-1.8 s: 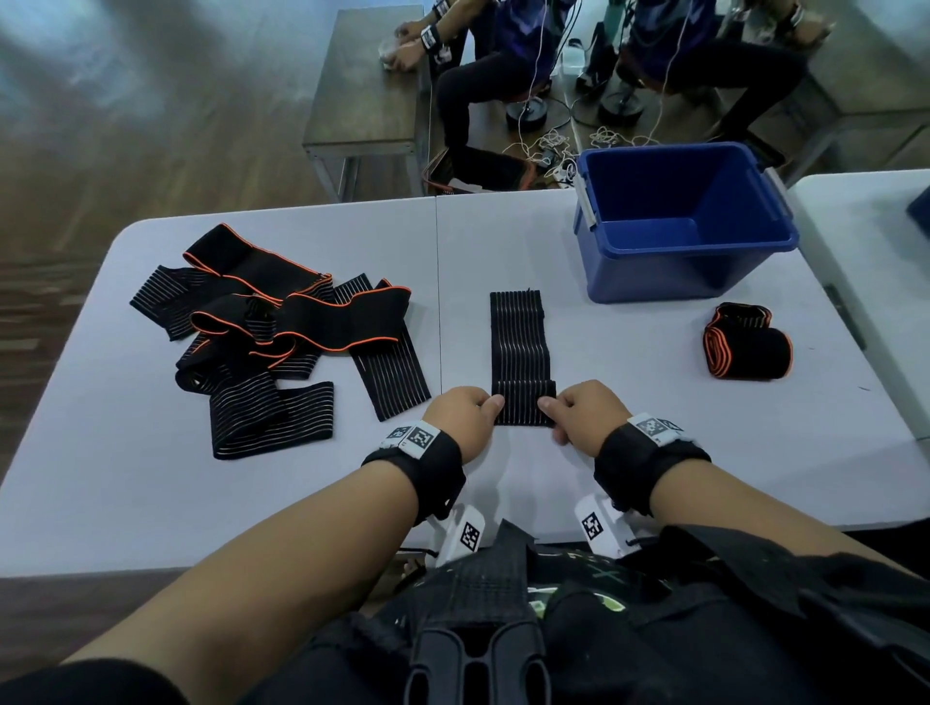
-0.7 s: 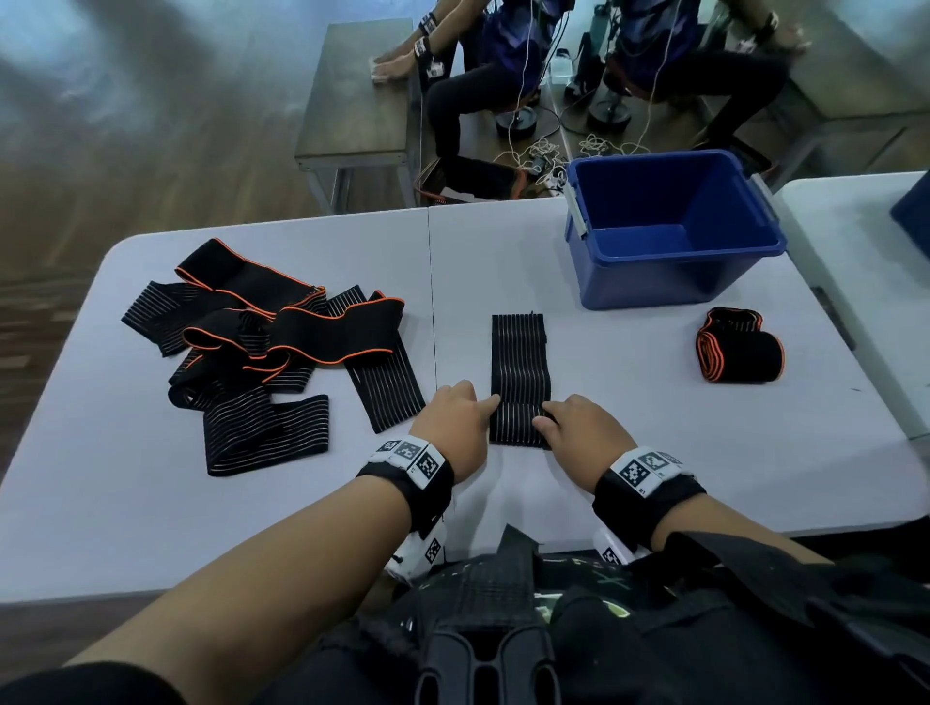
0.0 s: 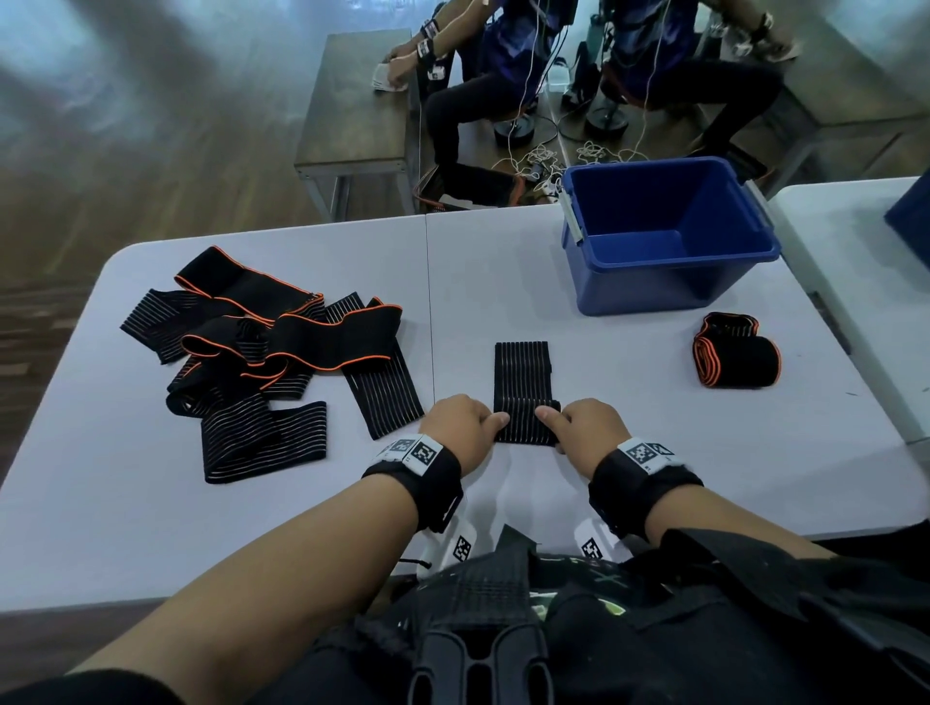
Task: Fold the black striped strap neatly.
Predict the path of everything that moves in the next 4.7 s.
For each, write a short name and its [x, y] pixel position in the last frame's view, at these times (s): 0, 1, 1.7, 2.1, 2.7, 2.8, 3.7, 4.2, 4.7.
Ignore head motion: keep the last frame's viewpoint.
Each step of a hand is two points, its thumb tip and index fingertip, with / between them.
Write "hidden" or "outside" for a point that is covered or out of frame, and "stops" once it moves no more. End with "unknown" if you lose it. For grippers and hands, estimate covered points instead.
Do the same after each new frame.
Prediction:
black striped strap: [523, 395] [529, 401] [524, 412] [523, 420] [513, 412] [511, 410] [544, 416] [549, 420] [610, 369]
left hand: [502, 411]/[475, 441] [509, 442]/[507, 395] [521, 423]/[494, 444] [514, 424]/[481, 423] [516, 445]/[508, 390] [516, 437]/[510, 396] [525, 435]/[536, 404] [531, 399]/[518, 405] [603, 396]/[591, 356]
right hand: [538, 404]/[565, 446] [536, 437]/[548, 418] [535, 404]/[561, 434] [541, 418]/[569, 434] [522, 434]/[530, 386] [519, 433]/[526, 382] [566, 394]/[570, 373] [563, 418]/[574, 394] [650, 381]/[656, 362]

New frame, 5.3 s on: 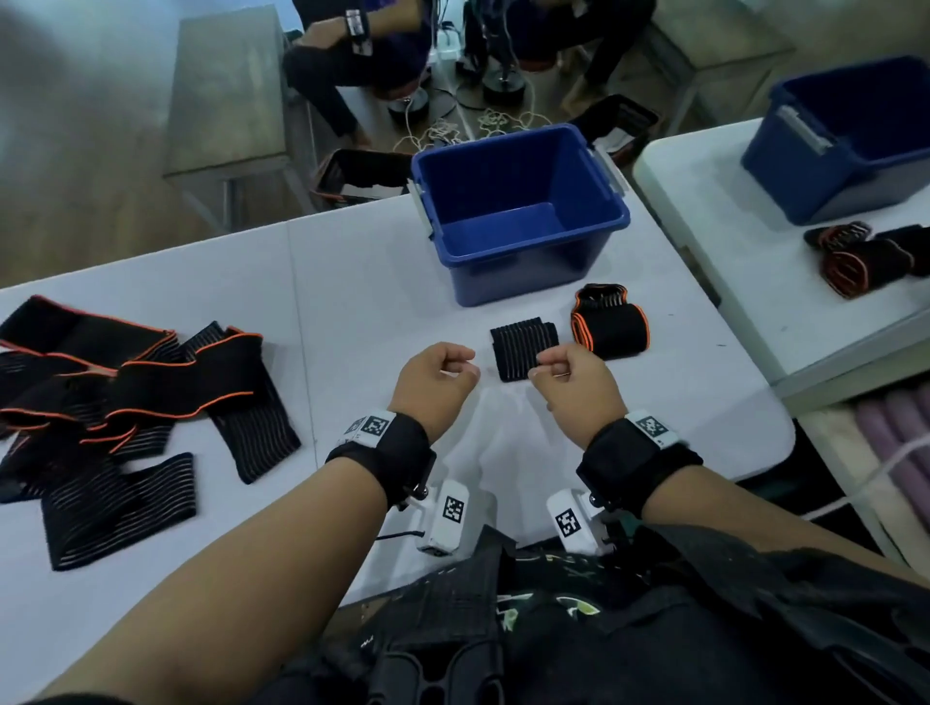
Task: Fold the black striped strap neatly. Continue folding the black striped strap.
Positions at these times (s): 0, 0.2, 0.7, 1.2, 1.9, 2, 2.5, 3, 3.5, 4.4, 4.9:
black striped strap: [116, 509] [116, 509] [153, 500] [155, 492] [199, 488] [209, 489] [206, 501] [212, 492] [205, 499] [117, 452] outside
black striped strap: [32, 471] [32, 471] [32, 471] [32, 471] [32, 471] [32, 471] [32, 471] [45, 460] [127, 455] [12, 425] outside
left hand: [473, 369]/[474, 358] [390, 389]/[392, 382] [119, 494]/[106, 488] [87, 506]/[88, 521] [162, 513]/[166, 507] [158, 503]/[161, 501] [66, 468]/[68, 470] [122, 430]/[124, 437] [56, 452]/[62, 446] outside outside
right hand: [534, 369]/[538, 358] [455, 386]/[455, 379] [316, 449]/[314, 450] [272, 466]/[268, 471] [223, 472]/[204, 454] [230, 462]/[220, 459] [255, 452]/[245, 456] [259, 443]/[247, 447] [251, 447]/[239, 450] [134, 374]/[116, 383] outside

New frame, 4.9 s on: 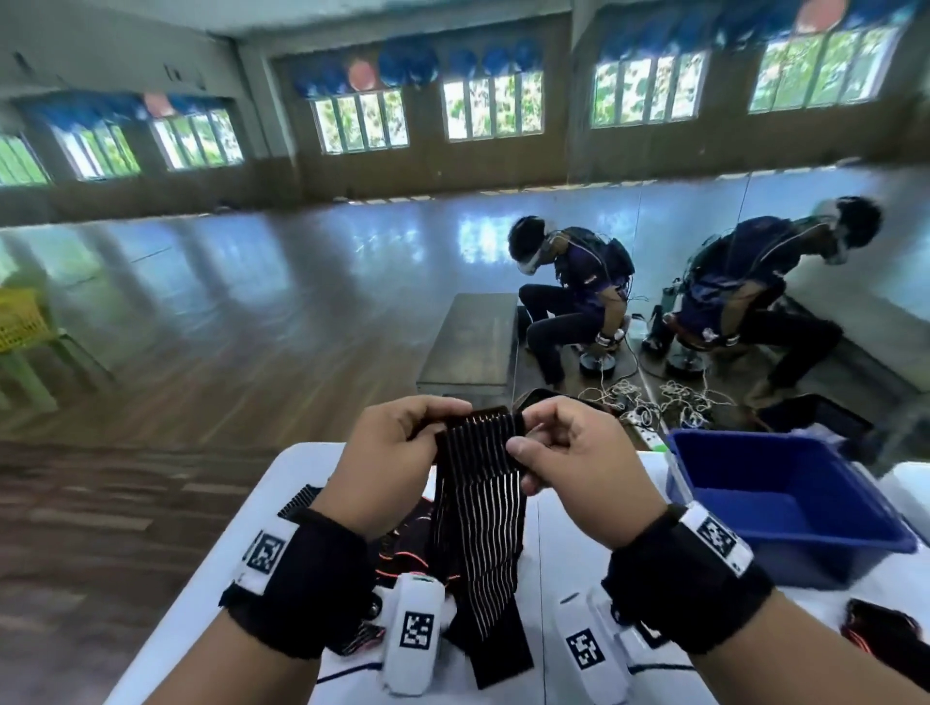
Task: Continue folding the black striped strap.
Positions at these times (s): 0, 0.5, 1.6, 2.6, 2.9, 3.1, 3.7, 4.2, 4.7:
black striped strap: [482, 516] [561, 517] [605, 529] [600, 626] [598, 648] [591, 637] stops
left hand: [436, 430]/[469, 417] [521, 422]/[547, 400] [595, 462]/[602, 423] [561, 484]/[568, 465] [560, 508]/[557, 474] [564, 508]/[554, 478] [571, 642]/[563, 628] [578, 673]/[567, 658] outside/[571, 694]
right hand: [516, 445]/[521, 434] [591, 427]/[600, 417] [616, 460]/[634, 440] outside outside outside outside/[659, 686] outside/[637, 702] outside

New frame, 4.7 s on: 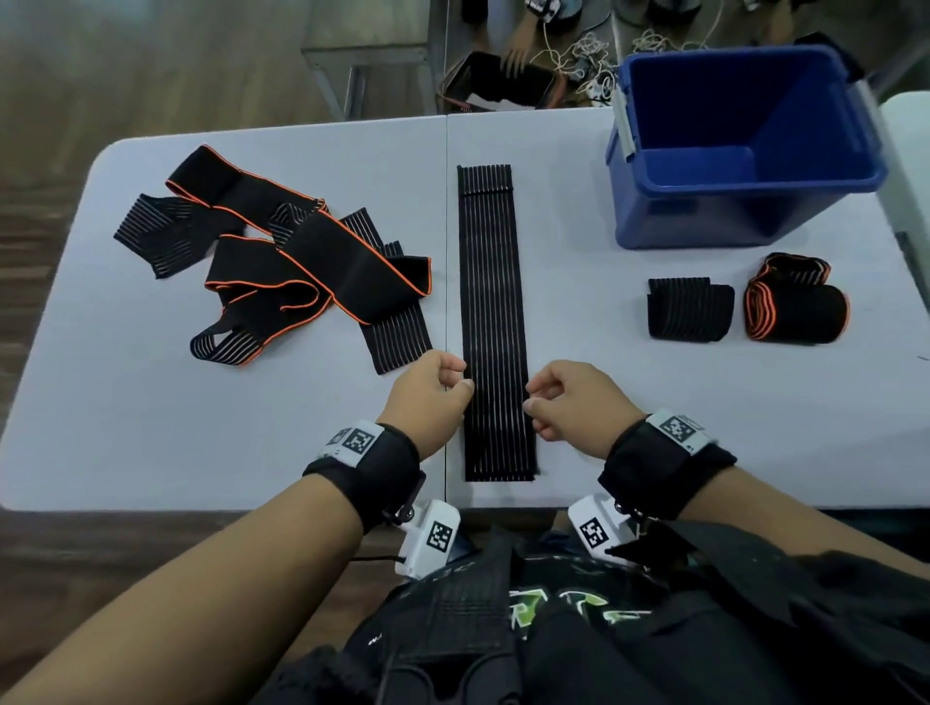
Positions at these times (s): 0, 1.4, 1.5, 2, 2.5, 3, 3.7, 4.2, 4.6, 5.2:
black striped strap: [496, 324] [494, 309] [493, 309] [494, 306] [494, 302] [495, 304] [496, 307] [495, 297] [495, 307] [494, 313]
left hand: [470, 379]/[468, 369] [471, 419]/[464, 405] [473, 416]/[459, 397] [479, 409]/[478, 389] [471, 427]/[476, 390] [473, 385]/[455, 417] [481, 394]/[473, 365] [473, 385]/[474, 389] [469, 368]/[438, 402] [472, 373]/[468, 361]
right hand: [529, 402]/[529, 395] [520, 418]/[518, 396] [519, 416]/[516, 392] [513, 414]/[518, 384] [524, 421]/[517, 386] [525, 379]/[552, 413] [524, 392]/[527, 372] [525, 387]/[534, 404] [525, 364]/[550, 402] [511, 379]/[521, 357]

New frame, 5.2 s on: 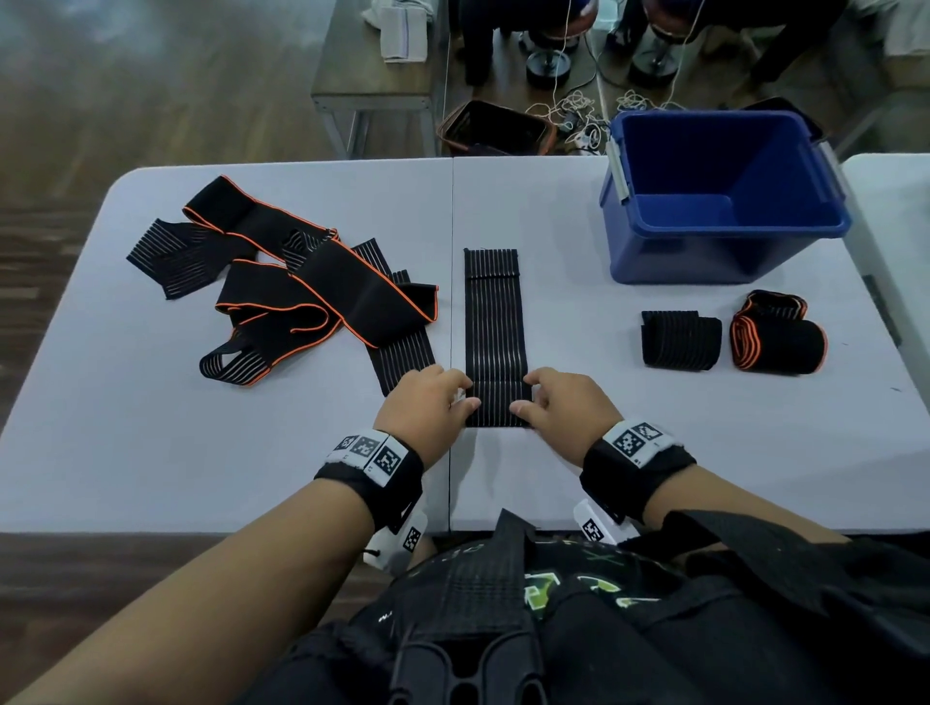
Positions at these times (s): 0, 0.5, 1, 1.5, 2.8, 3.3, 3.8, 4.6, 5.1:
black striped strap: [496, 340] [500, 343] [497, 349] [494, 350] [482, 358] [479, 364] [477, 367] [489, 393] [600, 345]
left hand: [476, 396]/[471, 385] [474, 396]/[458, 408] [475, 390]/[455, 403] [484, 395]/[469, 368] [471, 365]/[450, 391] [480, 418]/[462, 357] [455, 398]/[447, 353] [463, 378]/[455, 390] [585, 380]/[594, 350]
right hand: [514, 402]/[523, 382] [529, 395]/[547, 418] [526, 386]/[548, 413] [510, 397]/[524, 382] [511, 397]/[518, 355] [508, 396]/[510, 363] [504, 400]/[504, 347] [520, 371]/[531, 387] [631, 374]/[637, 356]

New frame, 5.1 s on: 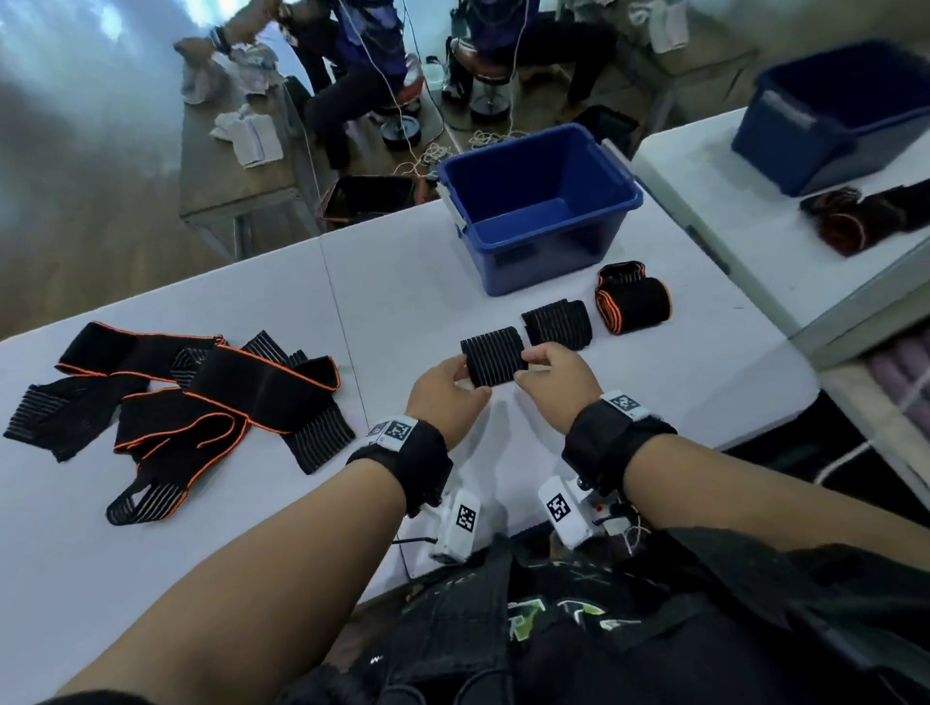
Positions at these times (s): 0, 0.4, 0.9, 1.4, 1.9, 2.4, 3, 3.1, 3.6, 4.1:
black striped strap: [310, 427] [310, 427] [314, 427] [320, 456] [288, 430] [228, 431] [278, 477] [274, 479] [293, 493] [302, 494]
black striped strap: [65, 413] [65, 413] [65, 413] [65, 413] [65, 413] [65, 413] [65, 413] [65, 413] [65, 408] [37, 402]
left hand: [484, 391]/[485, 362] [474, 387]/[471, 374] [325, 481]/[315, 456] [325, 506]/[318, 495] [249, 444]/[267, 440] [96, 410]/[125, 409] [45, 450]/[59, 450] [36, 451]/[49, 451] [70, 440]/[71, 433] [8, 415]/[8, 406]
right hand: [519, 371]/[521, 355] [523, 367]/[525, 354] [399, 421]/[396, 416] [354, 453]/[344, 445] [311, 439]/[297, 428] [266, 429]/[265, 423] [272, 433]/[286, 436] [275, 445]/[273, 431] [322, 451]/[321, 447] [378, 484]/[354, 469]

